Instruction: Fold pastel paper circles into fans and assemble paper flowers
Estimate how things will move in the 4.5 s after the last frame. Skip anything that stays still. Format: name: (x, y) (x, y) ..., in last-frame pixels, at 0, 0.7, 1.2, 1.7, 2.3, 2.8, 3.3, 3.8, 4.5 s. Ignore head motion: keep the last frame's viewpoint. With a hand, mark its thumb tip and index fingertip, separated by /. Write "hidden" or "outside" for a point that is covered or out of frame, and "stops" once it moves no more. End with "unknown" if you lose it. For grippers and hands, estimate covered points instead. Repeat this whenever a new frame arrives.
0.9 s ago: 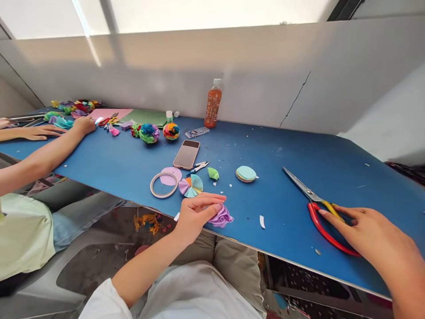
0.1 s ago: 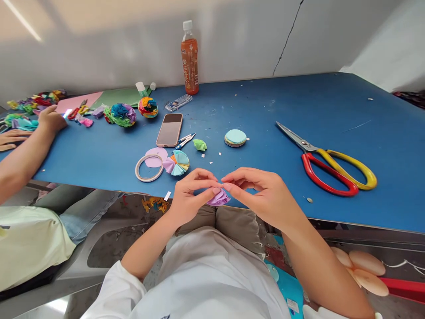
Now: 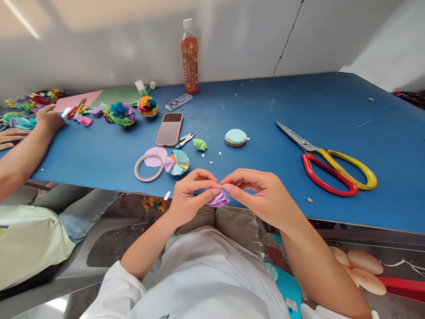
left hand: (220, 189)/(224, 185) (220, 185)/(222, 181) (222, 186)/(218, 182) (220, 186)/(218, 182) (220, 186)/(218, 182) (218, 185)/(214, 183) (216, 190)/(219, 189) (217, 192)/(222, 193) (221, 197)/(220, 196)
right hand: (223, 183)/(221, 189) (226, 190)/(219, 195) (228, 189)/(223, 197) (228, 190)/(225, 199) (228, 189)/(225, 196) (226, 189)/(222, 191) (221, 188)/(222, 197) (225, 190)/(222, 198) (227, 193)/(225, 201)

